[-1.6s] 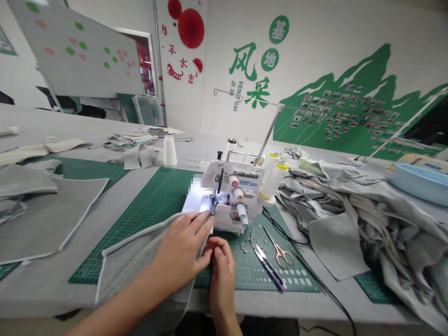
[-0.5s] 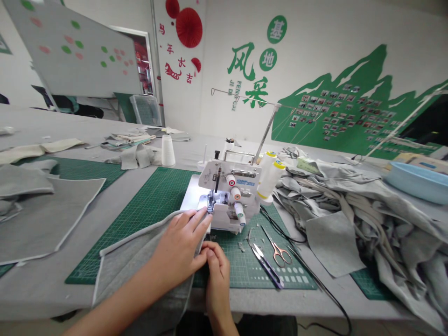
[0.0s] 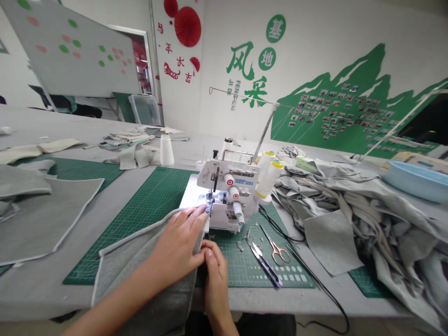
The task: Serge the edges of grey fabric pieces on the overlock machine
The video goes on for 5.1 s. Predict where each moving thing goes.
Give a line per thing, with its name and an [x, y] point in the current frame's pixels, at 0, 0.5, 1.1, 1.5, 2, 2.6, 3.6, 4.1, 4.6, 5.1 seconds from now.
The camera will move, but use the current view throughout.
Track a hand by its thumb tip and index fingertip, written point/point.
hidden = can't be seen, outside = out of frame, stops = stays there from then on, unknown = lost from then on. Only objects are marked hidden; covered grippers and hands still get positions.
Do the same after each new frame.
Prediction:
grey fabric piece with white edging: [147, 266] [149, 265] [149, 264] [151, 263] [152, 262] [154, 262] [158, 262] [160, 260] [163, 257] [167, 254]
left hand: [199, 243]/[209, 217] [187, 252]/[207, 228] [189, 250]/[210, 224] [191, 259]/[208, 230] [190, 264]/[206, 235] [193, 253]/[209, 227] [192, 255]/[205, 226] [192, 241]/[205, 218] [196, 233]/[205, 214] [198, 222]/[204, 207]
right hand: [207, 247]/[196, 246] [195, 251]/[189, 262] [198, 249]/[191, 259] [199, 250]/[192, 258] [199, 252]/[194, 263] [198, 253]/[191, 258] [197, 253]/[190, 261] [197, 251]/[190, 262] [198, 251]/[190, 264] [196, 252]/[193, 270]

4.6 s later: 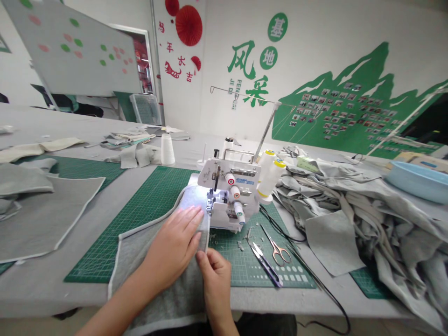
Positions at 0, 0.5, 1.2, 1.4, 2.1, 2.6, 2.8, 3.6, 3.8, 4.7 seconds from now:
grey fabric piece with white edging: [164, 256] [168, 252] [171, 245] [171, 243] [167, 239] [169, 236] [169, 234] [171, 231] [172, 226] [172, 223]
left hand: [197, 232]/[206, 213] [199, 221]/[205, 206] [200, 208]/[203, 199] [201, 203]/[204, 196] [197, 254]/[209, 225] [198, 240]/[209, 220] [199, 236]/[208, 217] [201, 232]/[206, 217] [194, 257]/[206, 236] [194, 245]/[208, 223]
right hand: [198, 250]/[191, 263] [197, 251]/[194, 269] [195, 253]/[193, 269] [194, 254]/[195, 271] [193, 256]/[191, 272] [191, 253]/[192, 274] [190, 255]/[187, 272] [190, 256]/[182, 270] [196, 252]/[187, 269] [198, 243]/[192, 259]

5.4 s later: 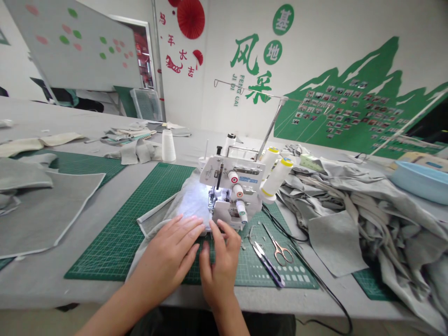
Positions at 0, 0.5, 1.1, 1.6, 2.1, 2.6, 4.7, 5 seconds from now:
grey fabric piece with white edging: [174, 220] [175, 220] [175, 219] [176, 219] [175, 219] [174, 222] [174, 219] [172, 258]
left hand: [193, 244]/[207, 227] [192, 241]/[204, 225] [196, 235]/[206, 223] [202, 230]/[214, 219] [194, 227]/[203, 215] [196, 224]/[195, 224] [216, 231]/[211, 221] [209, 236]/[211, 218]
right hand: [211, 244]/[211, 225] [209, 246]/[204, 226] [209, 248]/[206, 229] [211, 249]/[208, 232] [204, 240]/[203, 214] [201, 240]/[198, 220] unknown

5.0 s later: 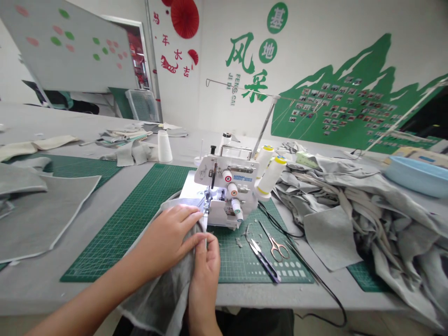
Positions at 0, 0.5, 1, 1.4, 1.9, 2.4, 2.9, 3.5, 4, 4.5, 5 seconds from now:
grey fabric piece with white edging: [167, 257] [162, 259] [163, 260] [162, 258] [160, 256] [160, 255] [161, 252] [160, 251] [161, 250] [162, 247] [162, 245]
left hand: [203, 234]/[206, 216] [203, 238]/[208, 217] [205, 235]/[208, 215] [197, 241]/[204, 222] [198, 249]/[206, 224] [200, 246]/[208, 220] [204, 242]/[207, 214] [199, 249]/[207, 224] [201, 244]/[207, 219] [204, 241]/[208, 217] [197, 253]/[205, 228]
right hand: [202, 240]/[196, 239] [189, 252]/[178, 261] [190, 263]/[185, 268] [182, 257]/[181, 253] [189, 263]/[183, 267] [184, 268]/[182, 266] [182, 275]/[179, 264] [192, 264]/[180, 270] [195, 265]/[187, 266] [187, 264]/[177, 267] [193, 269]/[184, 278]

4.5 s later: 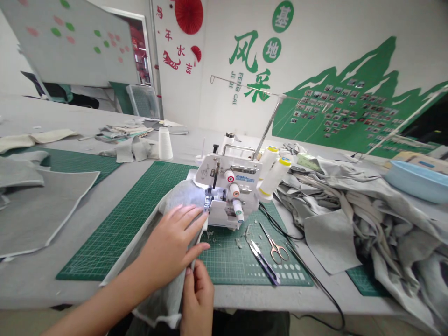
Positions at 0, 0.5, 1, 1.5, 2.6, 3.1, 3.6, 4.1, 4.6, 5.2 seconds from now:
grey fabric piece with white edging: [162, 247] [162, 246] [162, 244] [163, 241] [163, 239] [164, 235] [163, 235] [164, 233] [165, 230] [164, 229]
left hand: [204, 242]/[209, 217] [198, 255]/[207, 230] [199, 248]/[208, 225] [203, 238]/[209, 215] [199, 252]/[208, 225] [201, 245]/[208, 217] [190, 245]/[196, 237] [199, 247]/[211, 227] [202, 237]/[211, 217] [198, 243]/[207, 221]
right hand: [187, 265]/[176, 268] [193, 271]/[183, 279] [191, 269]/[178, 284] [192, 259]/[183, 274] [187, 266]/[182, 287] [190, 255]/[182, 275] [189, 261]/[179, 280] [191, 261]/[182, 280] [193, 246]/[185, 266] [194, 248]/[188, 267]

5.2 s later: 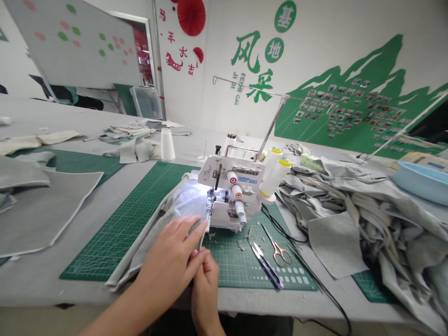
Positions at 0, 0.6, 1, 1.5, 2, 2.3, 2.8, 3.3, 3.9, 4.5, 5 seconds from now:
grey fabric piece with white edging: [166, 231] [167, 230] [168, 228] [169, 224] stops
left hand: [200, 245]/[208, 223] [203, 242]/[210, 220] [205, 241]/[210, 219] [191, 246]/[204, 231] [190, 244]/[203, 228] [192, 243]/[205, 225] [189, 237]/[199, 227] [192, 230]/[208, 225] [190, 233]/[208, 221] [197, 236]/[210, 215] [200, 238]/[210, 217]
right hand: [195, 251]/[190, 269] [199, 250]/[185, 262] [199, 252]/[187, 264] [208, 248]/[205, 225] [208, 246]/[205, 225] [207, 239]/[207, 219] [207, 241]/[204, 220] [209, 245]/[203, 225] [210, 246]/[211, 226] stops

